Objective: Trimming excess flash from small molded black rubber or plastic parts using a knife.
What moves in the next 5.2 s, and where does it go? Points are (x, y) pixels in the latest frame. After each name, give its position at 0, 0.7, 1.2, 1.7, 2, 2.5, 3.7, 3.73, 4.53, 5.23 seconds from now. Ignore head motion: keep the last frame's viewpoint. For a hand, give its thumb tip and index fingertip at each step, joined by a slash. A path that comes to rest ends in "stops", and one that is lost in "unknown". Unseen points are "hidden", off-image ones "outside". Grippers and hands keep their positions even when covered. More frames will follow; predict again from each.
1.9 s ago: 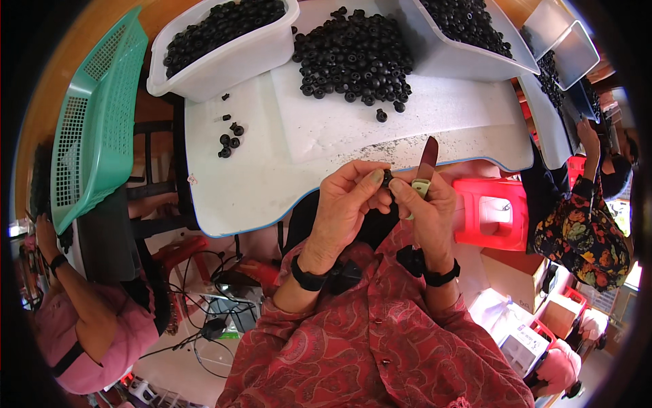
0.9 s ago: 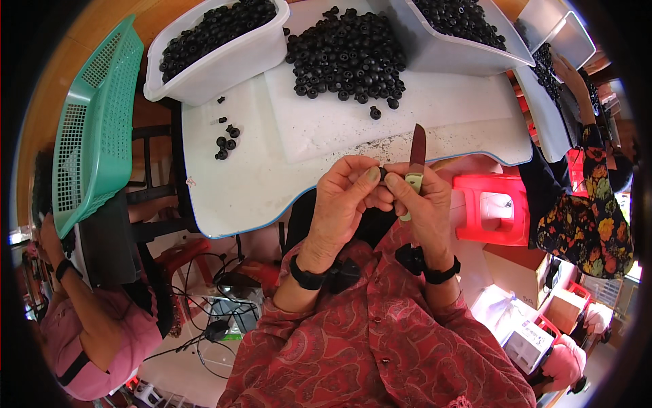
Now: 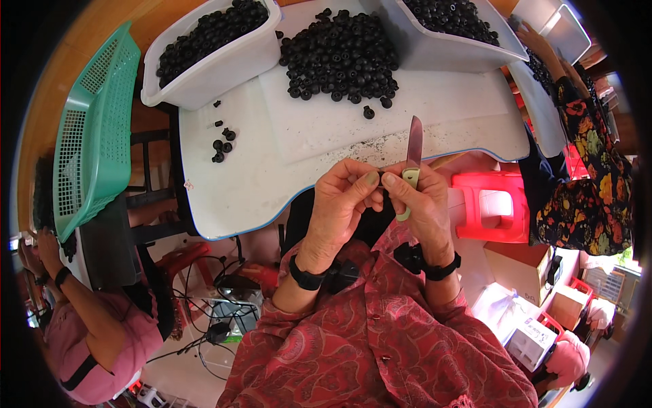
small knife with pale green handle: (412, 166) (414, 165) (387, 179) (379, 185) (379, 186) (404, 167) (414, 173) (414, 173) (381, 188) (381, 189)
small black molded part: (381, 177) (380, 178) (369, 174) (367, 174) (368, 175) (370, 182) (379, 187) (379, 187) (371, 179) (371, 179)
left hand: (370, 175)/(372, 173) (367, 174)/(374, 169) (356, 174)/(368, 161) (355, 179)/(362, 163) (357, 180)/(360, 166) (360, 187)/(358, 172) (366, 184)/(371, 181) (366, 184)/(371, 181) (355, 179)/(362, 174) (355, 184)/(362, 178)
right hand: (391, 174)/(387, 175) (395, 171)/(388, 172) (386, 181)/(386, 166) (384, 188)/(382, 164) (385, 189)/(382, 164) (400, 175)/(401, 156) (393, 181)/(386, 183) (393, 182)/(386, 184) (385, 190)/(383, 168) (386, 189)/(382, 166)

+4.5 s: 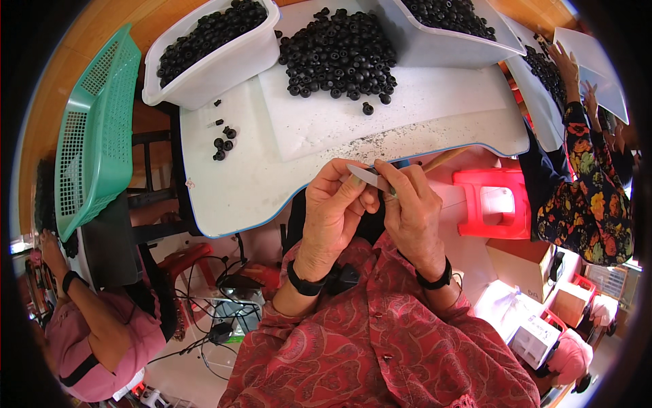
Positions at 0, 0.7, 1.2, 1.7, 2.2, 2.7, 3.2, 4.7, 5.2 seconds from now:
small knife with pale green handle: (381, 183) (381, 184) (412, 173) (422, 176) (407, 182) (382, 195) (384, 195) (422, 176) (421, 175)
small black molded part: (371, 173) (371, 173) (373, 179) (381, 193) (377, 186) (373, 182) (374, 183) (382, 197) (382, 193)
left hand: (355, 174)/(361, 168) (355, 178)/(361, 173) (359, 178)/(363, 174) (370, 191)/(371, 183) (367, 186)/(371, 177) (360, 186)/(364, 172) (364, 187)/(365, 174) (369, 193)/(371, 185) (371, 192)/(371, 181)
right hand: (385, 185)/(383, 162) (386, 183)/(382, 161) (387, 181)/(382, 172) (392, 186)/(391, 188) (393, 182)/(390, 173) (387, 195)/(379, 167) (387, 194)/(381, 166) (394, 187)/(395, 194) (393, 179)/(387, 189)

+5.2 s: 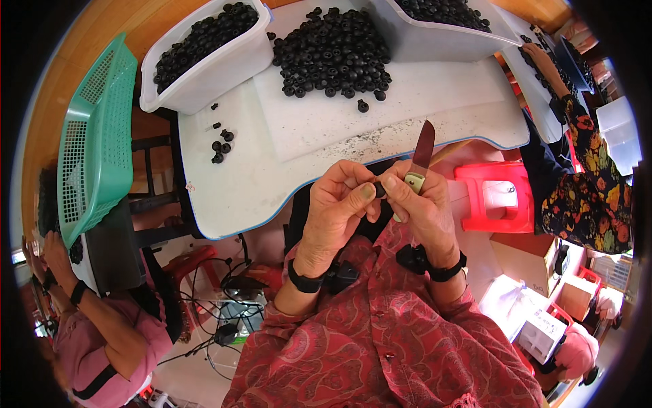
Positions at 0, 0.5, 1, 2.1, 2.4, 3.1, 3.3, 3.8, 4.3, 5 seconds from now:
small black molded part: (379, 190) (375, 183) (377, 183) (368, 170) (369, 168) (238, 46) hidden hidden hidden hidden
small black molded part: (363, 105) (363, 105) (363, 105) (363, 105) (363, 105) (363, 105) (363, 105) (363, 105) (358, 114) (380, 160)
left hand: (368, 189)/(367, 178) (365, 184)/(363, 179) (367, 187)/(369, 177) (357, 172)/(359, 170) (361, 170)/(361, 169) (222, 44)/(233, 50) (200, 38)/(208, 40) (350, 109)/(341, 101) (367, 115)/(358, 108) (369, 158)/(374, 144)
right hand: (389, 176)/(384, 185) (384, 181)/(378, 177) (388, 182)/(386, 180) (377, 171)/(372, 164) (378, 170)/(371, 165) (386, 170)/(382, 175) (393, 170)/(388, 176) (400, 165)/(395, 172) (398, 165)/(393, 170) (393, 163)/(385, 154)

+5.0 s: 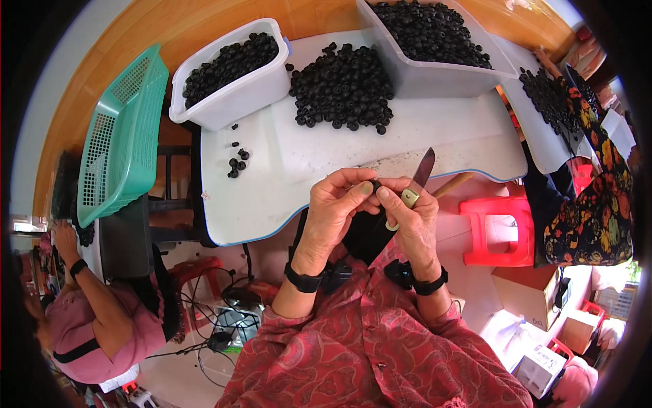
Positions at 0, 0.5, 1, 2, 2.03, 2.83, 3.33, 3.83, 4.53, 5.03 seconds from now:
small knife with pale green handle: (415, 189) (416, 188) (383, 202) (381, 203) (381, 203) (382, 200) (382, 200) (380, 203) (412, 195) (409, 203)
left hand: (364, 184)/(371, 172) (368, 190)/(372, 184) (360, 192)/(367, 182) (365, 196)/(369, 184) (365, 196)/(369, 184) (366, 196)/(365, 190) (362, 193)/(367, 187) stops
right hand: (385, 189)/(380, 181) (389, 190)/(383, 191) (386, 203)/(380, 182) (387, 204)/(379, 177) (387, 204)/(379, 177) (383, 203)/(377, 182) (384, 203)/(374, 181) (386, 203)/(378, 180) (382, 198)/(380, 182) (381, 196)/(381, 190)

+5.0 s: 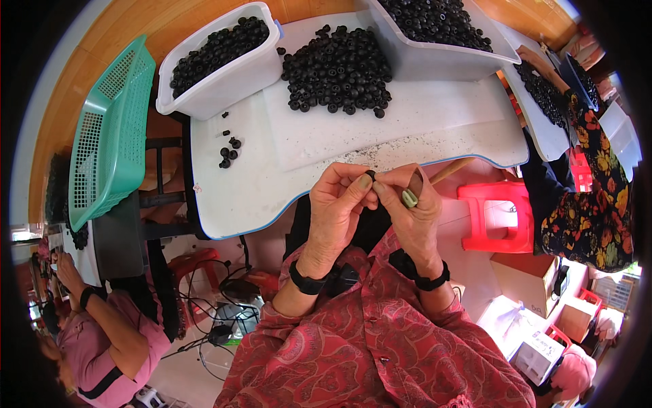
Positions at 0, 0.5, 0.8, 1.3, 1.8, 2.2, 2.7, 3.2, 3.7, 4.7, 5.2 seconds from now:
small knife with pale green handle: (412, 192) (421, 191) (418, 187) (423, 183) (383, 190) (379, 193) (380, 194) (417, 183) (420, 177) (403, 176) (411, 180)
small black molded part: (370, 175) (370, 178) (373, 182) (378, 185) (372, 182) (372, 180) (372, 182) (374, 184) (377, 190) (295, 100) hidden
left hand: (364, 179)/(366, 171) (358, 175)/(366, 168) (356, 173)/(365, 175) (368, 183)/(374, 174) (358, 178)/(368, 172) (356, 181)/(368, 173) (358, 183)/(364, 178) (363, 180)/(367, 181) (366, 185)/(369, 185) (289, 99)/(299, 110) (278, 93)/(284, 93)

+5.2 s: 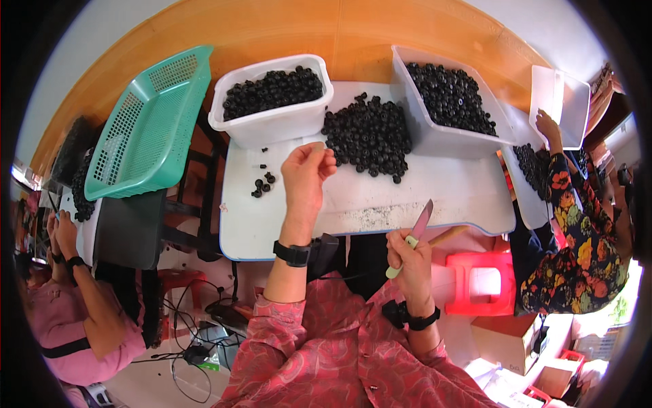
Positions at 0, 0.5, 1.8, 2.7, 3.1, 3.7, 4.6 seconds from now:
small knife with pale green handle: (414, 237) (423, 239) (419, 230) (418, 233) (409, 238) (387, 240) (419, 239)
small black molded part: (396, 178) (397, 179) (392, 226) (387, 226) (381, 225) (383, 227) (382, 231)
left hand: (319, 145)/(323, 146) (399, 185)/(394, 177) (387, 227)/(394, 218) (383, 230)/(386, 221) (372, 224)/(379, 220) (373, 229)/(380, 220) (372, 229)/(375, 229)
right hand: (395, 234)/(389, 237) (404, 236)/(398, 239) (404, 226)/(396, 235) (399, 231)/(390, 232) (397, 229)/(397, 221) (390, 238)/(390, 218) (391, 239)/(387, 229)

